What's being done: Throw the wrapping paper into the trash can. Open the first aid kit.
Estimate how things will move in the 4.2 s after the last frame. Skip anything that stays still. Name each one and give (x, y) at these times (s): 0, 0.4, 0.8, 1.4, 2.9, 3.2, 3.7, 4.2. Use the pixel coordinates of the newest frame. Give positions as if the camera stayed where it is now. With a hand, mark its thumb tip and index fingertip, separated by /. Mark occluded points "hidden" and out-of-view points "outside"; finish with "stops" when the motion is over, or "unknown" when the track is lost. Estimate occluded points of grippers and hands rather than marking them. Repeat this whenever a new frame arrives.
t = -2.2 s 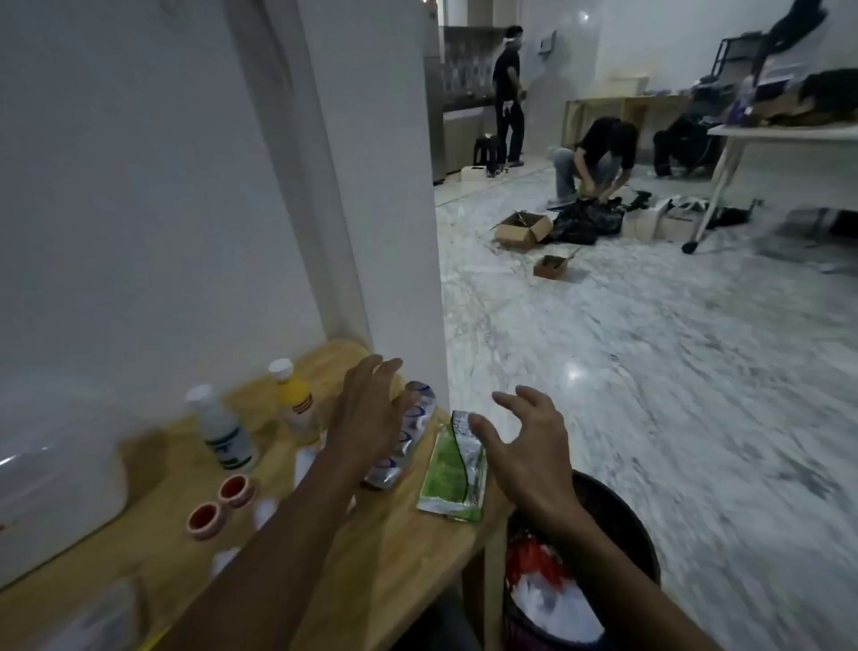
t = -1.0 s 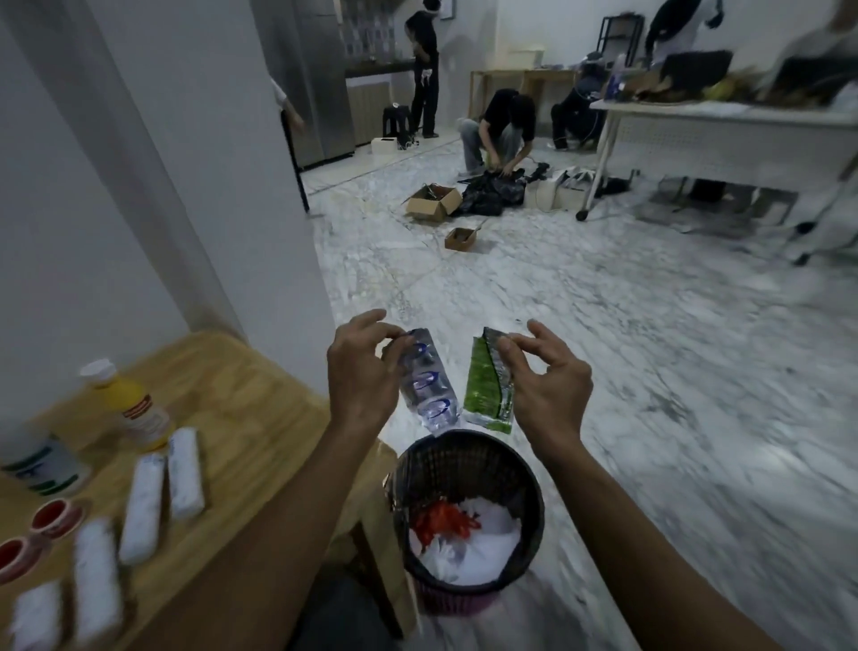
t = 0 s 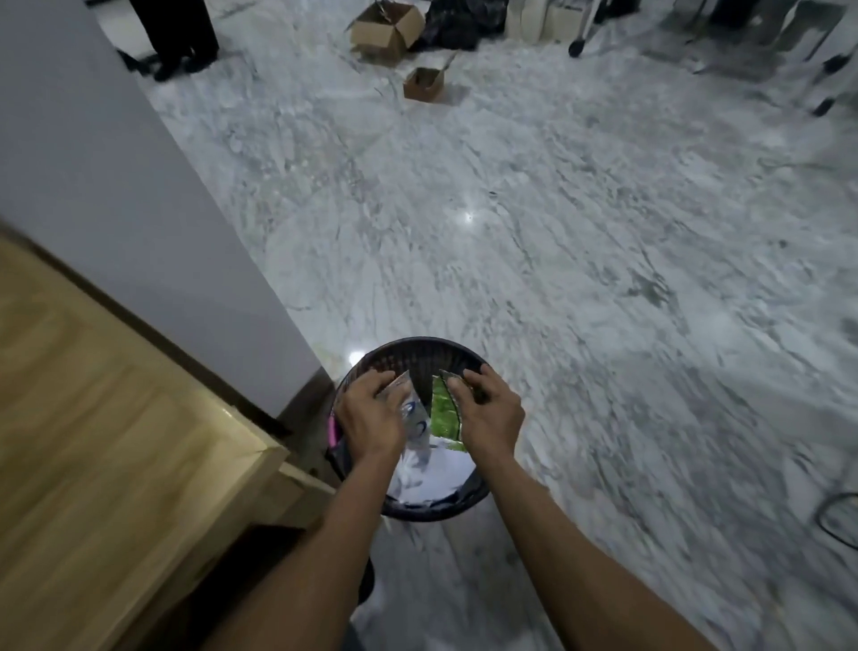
silver and blue foil wrapper: (410, 413) (417, 449) (417, 449) (417, 449) hidden hidden hidden hidden
green foil sachet wrapper: (446, 411) (442, 459) (442, 459) (442, 459) hidden hidden hidden hidden
left hand: (408, 384)/(396, 376) (410, 384)/(388, 368) (416, 368)/(388, 353) (126, 373)/(128, 310) unknown
right hand: (451, 379)/(462, 373) (449, 378)/(469, 367) (457, 361)/(477, 347) (314, 305)/(343, 272) unknown

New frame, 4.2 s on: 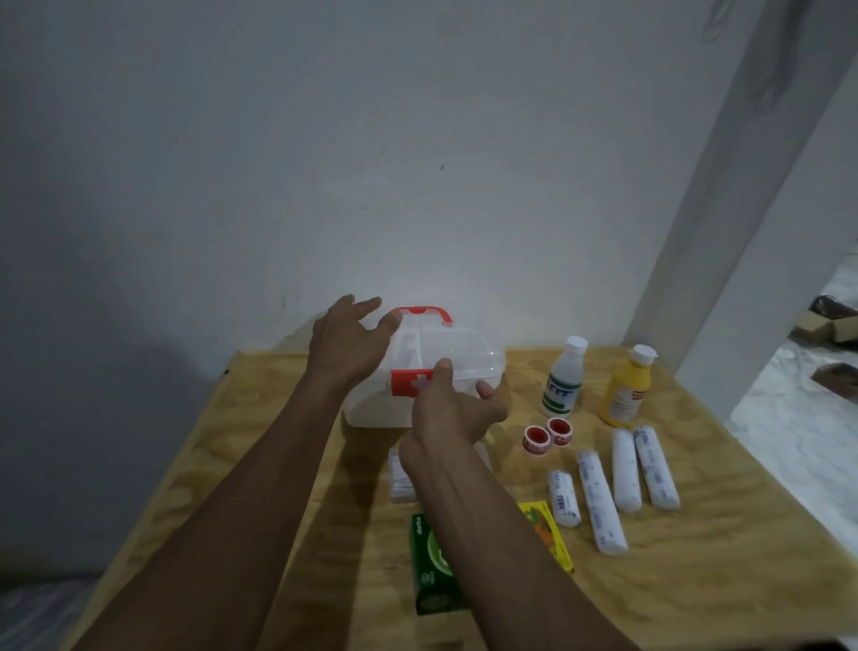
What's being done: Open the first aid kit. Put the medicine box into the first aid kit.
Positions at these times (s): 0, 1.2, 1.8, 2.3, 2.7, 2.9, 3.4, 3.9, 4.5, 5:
green and yellow OB Herbal medicine box: (469, 557) (469, 557) (469, 557) (469, 557) (469, 557) (469, 557) (488, 552) (489, 548) (499, 325) (462, 354)
left hand: (395, 307)/(375, 293) (371, 284)/(351, 281) (403, 302)/(366, 293) (401, 321)/(366, 305) (400, 318)/(364, 311) (401, 318)/(365, 314) (401, 319)/(367, 310) (401, 321)/(370, 310) stops
right hand: (443, 366)/(484, 384) (436, 323)/(441, 310) (435, 193)/(437, 183) (424, 187)/(429, 182) (451, 209)/(458, 192) (478, 327)/(479, 302) (523, 600)/(505, 491) (520, 585)/(506, 496) (506, 323)/(507, 282) (451, 348)/(448, 311)

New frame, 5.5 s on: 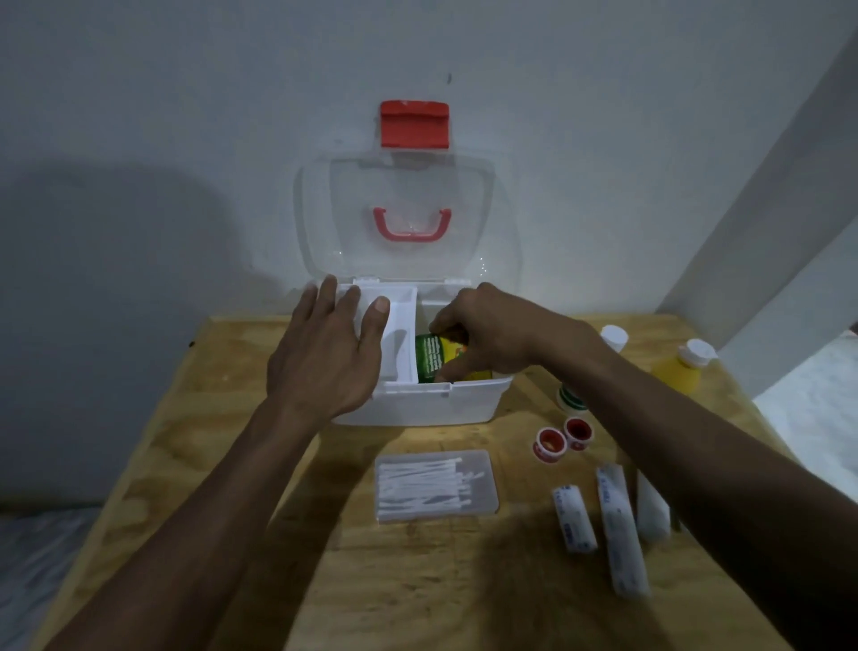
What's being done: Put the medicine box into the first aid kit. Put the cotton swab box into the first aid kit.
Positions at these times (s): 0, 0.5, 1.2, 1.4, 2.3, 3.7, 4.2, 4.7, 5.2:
green and yellow OB Herbal medicine box: (448, 358) (448, 361) (432, 367) stops
clear cotton swab box: (434, 486) (434, 486) (434, 486) (434, 486) (434, 486) (466, 476) (475, 316) (452, 329) (448, 333)
right hand: (431, 373)/(435, 339) (445, 313)/(435, 320) (411, 318)/(410, 284) (411, 318)/(411, 280) (411, 325)/(406, 279) (486, 516)/(482, 423) (483, 338)/(498, 277) (454, 350)/(466, 310) (435, 358)/(443, 308)

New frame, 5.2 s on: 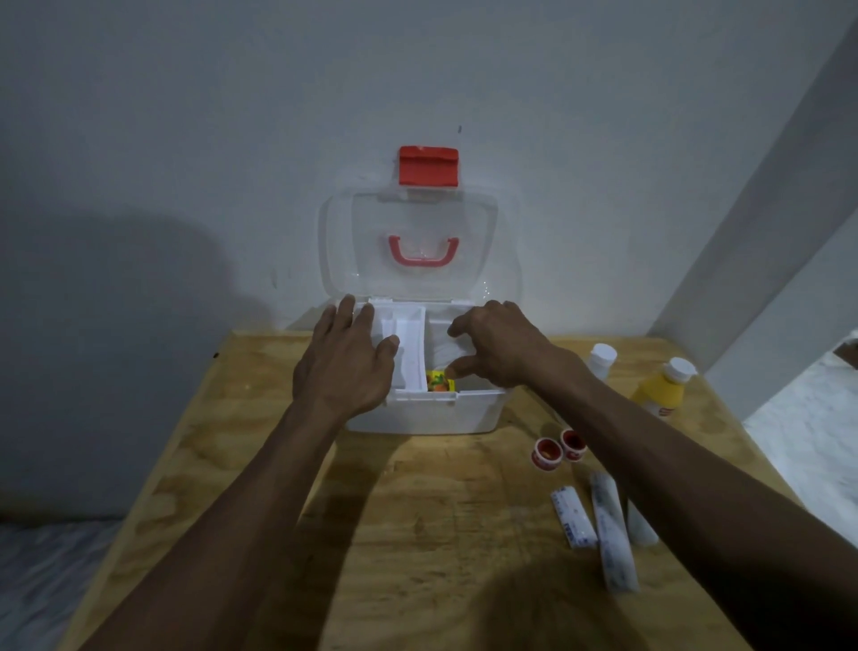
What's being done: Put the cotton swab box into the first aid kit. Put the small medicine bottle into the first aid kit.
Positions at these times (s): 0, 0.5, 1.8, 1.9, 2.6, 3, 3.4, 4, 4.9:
left hand: (392, 334)/(366, 299) (393, 334)/(367, 300) (392, 334)/(366, 300) (393, 334)/(367, 300) (393, 335)/(367, 301) (394, 335)/(368, 301) (390, 334)/(366, 304) (392, 331)/(368, 302) (560, 457)/(559, 458)
right hand: (442, 370)/(450, 326) (444, 370)/(447, 330) (446, 347)/(441, 316) (442, 343)/(437, 316) (439, 313)/(438, 299) (426, 310)/(425, 302) (424, 312)/(422, 303) (439, 300)/(434, 288) (586, 447)/(572, 437)

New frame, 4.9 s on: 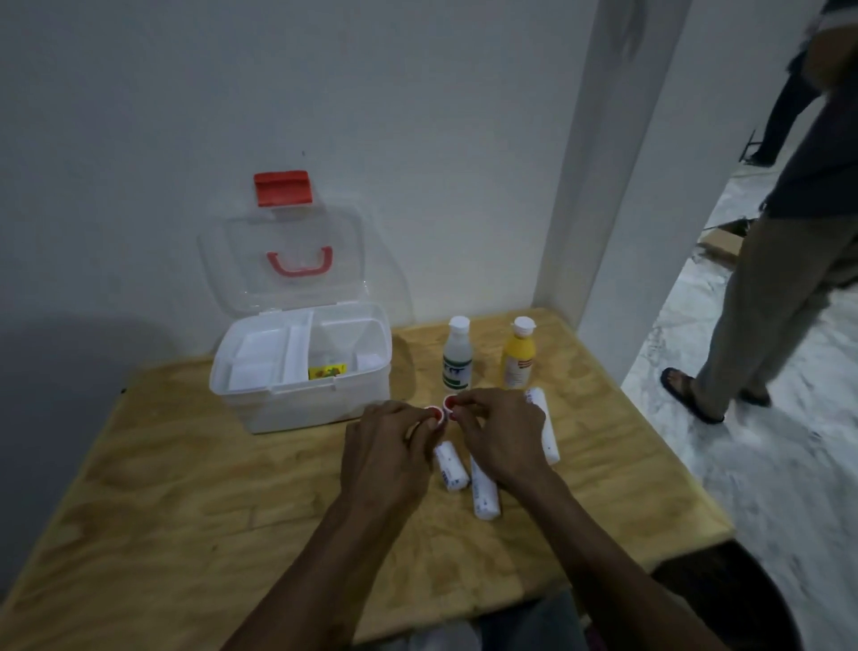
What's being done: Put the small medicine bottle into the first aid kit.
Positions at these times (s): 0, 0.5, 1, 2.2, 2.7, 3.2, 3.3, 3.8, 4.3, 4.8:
small red and white tape roll: (434, 416) (414, 425) (412, 427) (240, 339) (252, 339) (250, 343) (249, 343) (245, 344) stops
small red and white tape roll: (452, 405) (454, 406) (453, 406) (275, 315) (272, 326) (272, 336) stops
left hand: (432, 415)/(437, 418) (425, 430)/(420, 435) (422, 435)/(416, 434) (245, 338)/(237, 333) (256, 337)/(244, 333) (248, 341)/(243, 336) (246, 341)/(243, 334) (237, 339)/(232, 331) (308, 349)/(299, 331) (450, 357)/(437, 328)
right hand: (457, 404)/(449, 399) (444, 408)/(452, 405) (441, 408)/(449, 408) (253, 317)/(265, 318) (252, 323)/(263, 324) (250, 335)/(264, 331) (253, 336)/(261, 331) (255, 326)/(266, 317) (395, 340)/(397, 335) (532, 343)/(544, 323)

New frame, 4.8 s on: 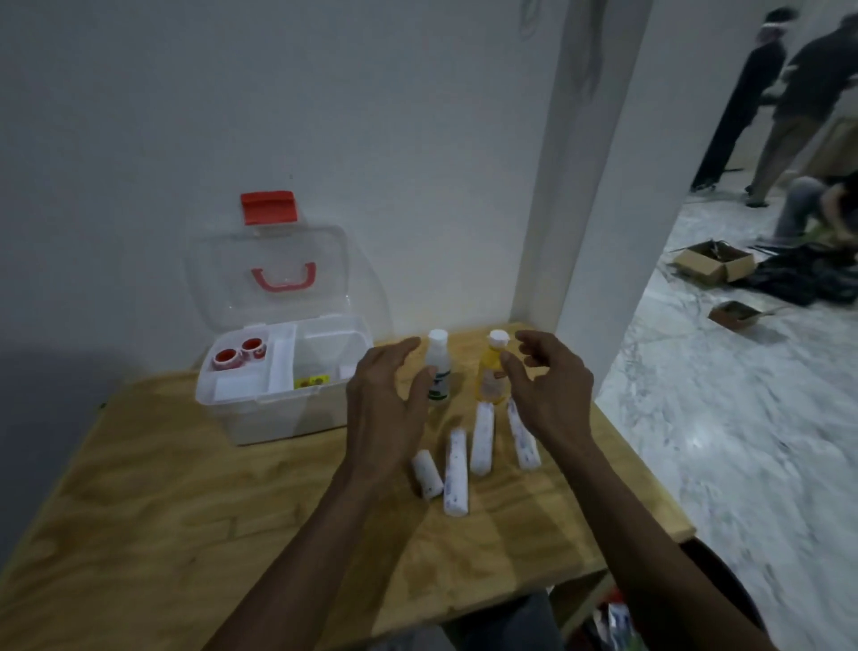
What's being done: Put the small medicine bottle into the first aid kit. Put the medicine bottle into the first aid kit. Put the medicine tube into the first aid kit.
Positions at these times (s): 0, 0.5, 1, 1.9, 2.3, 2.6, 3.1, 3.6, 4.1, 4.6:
white bottle with green label: (437, 366) (437, 358) (444, 363) (308, 297) (329, 328) (333, 342) stops
yellow bottle with white cap: (495, 365) (493, 364) (493, 362) (354, 303) (349, 331) (347, 347) (345, 354) stops
left hand: (427, 367)/(415, 339) (453, 341)/(442, 325) (451, 337)/(442, 326) (302, 251)/(289, 240) (330, 294)/(322, 283) (337, 312)/(335, 300) (337, 321)/(340, 305) (324, 321)/(337, 306) (326, 308)/(323, 287) (424, 426)/(412, 407)
right hand: (505, 354)/(516, 335) (488, 346)/(504, 329) (492, 341)/(503, 324) (354, 271)/(364, 254) (346, 304)/(355, 289) (342, 321)/(347, 307) (338, 337)/(343, 324) (339, 345)/(346, 329) (389, 331)/(397, 316) (451, 425)/(460, 414)

